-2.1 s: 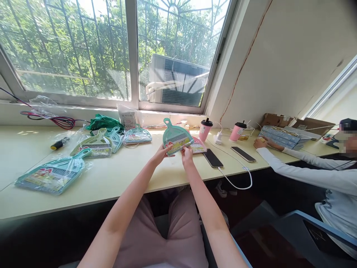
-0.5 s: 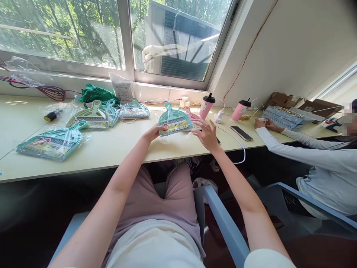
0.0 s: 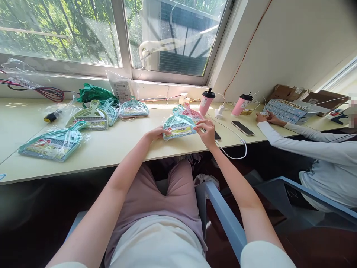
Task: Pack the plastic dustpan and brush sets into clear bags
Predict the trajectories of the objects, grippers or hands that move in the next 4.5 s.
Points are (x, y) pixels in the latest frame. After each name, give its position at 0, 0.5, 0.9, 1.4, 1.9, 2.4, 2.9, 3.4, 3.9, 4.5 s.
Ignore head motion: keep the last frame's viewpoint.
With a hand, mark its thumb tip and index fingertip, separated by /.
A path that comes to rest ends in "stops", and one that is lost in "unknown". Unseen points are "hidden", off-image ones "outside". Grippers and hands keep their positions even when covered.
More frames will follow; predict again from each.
bagged teal dustpan and brush set: (178, 125) (180, 125) (179, 128) (185, 123) (182, 121) (180, 123) (175, 119) (192, 122) (190, 122) (181, 108)
left hand: (173, 135)/(172, 130) (175, 136)/(174, 130) (174, 137)/(173, 130) (179, 135)/(178, 124) (175, 126)/(172, 125) (177, 128)/(174, 126) (172, 124)/(170, 123) (167, 119)/(166, 120) (167, 122)/(167, 122) (131, 120)/(129, 114)

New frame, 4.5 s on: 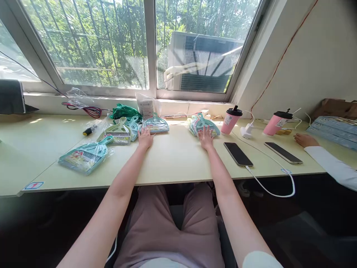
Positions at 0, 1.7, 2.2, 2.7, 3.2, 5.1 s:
bagged teal dustpan and brush set: (203, 125) (207, 132) stops
teal plastic dustpan: (156, 124) hidden (167, 129) (171, 135) (166, 139) (187, 127)
small teal hand brush: (156, 123) hidden (166, 128) (169, 134) (164, 138) (185, 125)
colorful printed label card: (158, 129) hidden (170, 133) (174, 139) (171, 142) (192, 130)
clear plastic bag: (156, 124) hidden (166, 130) (169, 135) hidden (117, 124)
right hand: (198, 132)/(203, 126) (176, 145)/(176, 147) (172, 136)/(172, 141) (177, 137)/(179, 137) (171, 140)/(175, 138) (191, 132)/(193, 132)

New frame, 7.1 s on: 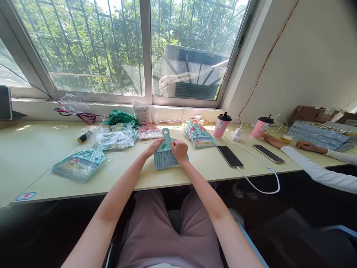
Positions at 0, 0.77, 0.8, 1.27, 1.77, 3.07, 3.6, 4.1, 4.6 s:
teal plastic dustpan: (168, 155) (170, 155) (169, 154) (165, 154) (161, 154) (163, 147) (164, 150) (161, 146) (157, 139)
small teal hand brush: (166, 152) (168, 152) (167, 152) (169, 153) (196, 161) (163, 144) (164, 147) (161, 144) (157, 137)
right hand: (173, 139)/(173, 145) (170, 140)/(172, 146) (170, 140)/(172, 146) (175, 140)/(173, 149) (197, 145)/(198, 154) (169, 135)/(170, 134) (166, 135)/(167, 137) (178, 135)/(173, 137) (176, 145)/(177, 146)

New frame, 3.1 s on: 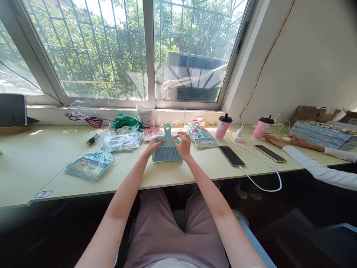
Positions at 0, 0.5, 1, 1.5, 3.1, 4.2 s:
teal plastic dustpan: (167, 150) (168, 152) (166, 148) (161, 142) hidden (173, 143)
small teal hand brush: (167, 147) (168, 149) (166, 147) (161, 140) hidden (171, 140)
left hand: (168, 142)/(167, 141) (169, 141)/(166, 145) (164, 139)/(163, 140) (159, 142)/(155, 135) unknown
right hand: (173, 138)/(174, 137) (170, 138)/(170, 140) (181, 138)/(176, 140) (179, 148)/(180, 149) (178, 143)/(181, 145) (184, 143)/(189, 138)

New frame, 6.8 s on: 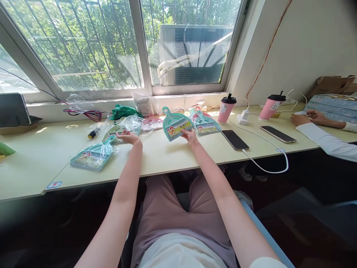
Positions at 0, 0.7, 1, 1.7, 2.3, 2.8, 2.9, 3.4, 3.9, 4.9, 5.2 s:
teal plastic dustpan: (177, 125) (178, 125) (176, 126) (181, 124) (176, 125) (171, 135) (170, 134) (169, 136) (173, 126) (178, 122) (174, 124)
small teal hand brush: (176, 122) (176, 122) (175, 124) (180, 121) (175, 122) (168, 134) (168, 132) (168, 134) (172, 124) (177, 120) (173, 121)
colorful printed label card: (179, 130) (180, 129) (179, 130) (184, 126) (180, 128) (176, 136) (175, 135) (174, 137) (177, 130) (180, 127) (177, 129)
clear plastic bag: hidden (145, 126) (150, 130) (159, 133) (154, 127) (153, 126) (152, 125) (155, 125) (161, 123) (175, 120) (173, 122)
right hand: (179, 129)/(182, 128) (180, 130)/(183, 128) (180, 130)/(183, 129) (184, 128)/(188, 127) (180, 130)/(183, 128) (176, 136)/(177, 133) (176, 136)/(177, 133) (173, 137)/(175, 134) (177, 130)/(180, 129) (180, 128)/(183, 127) (177, 130)/(180, 128)

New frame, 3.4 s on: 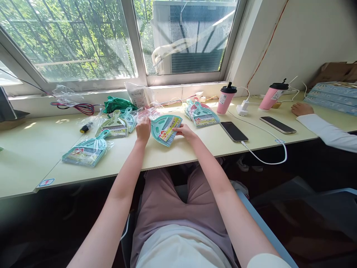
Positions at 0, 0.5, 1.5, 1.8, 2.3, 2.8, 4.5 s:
teal plastic dustpan: (166, 129) (170, 118) (174, 114) (171, 117) (172, 117) (173, 118) (183, 109)
small teal hand brush: (164, 127) (168, 116) (173, 112) (169, 113) (171, 115) (172, 115) (183, 105)
colorful printed label card: (170, 130) (174, 122) (176, 120) (173, 121) (174, 123) (175, 124) (184, 115)
clear plastic bag: (150, 118) (156, 116) (171, 112) (169, 114) (171, 115) (173, 116) (183, 108)
right hand: (170, 130)/(172, 127) (173, 123)/(177, 122) (176, 121)/(180, 119) (174, 122)/(177, 121) (178, 122)/(180, 120) (177, 122)/(180, 120) (187, 117)/(189, 116)

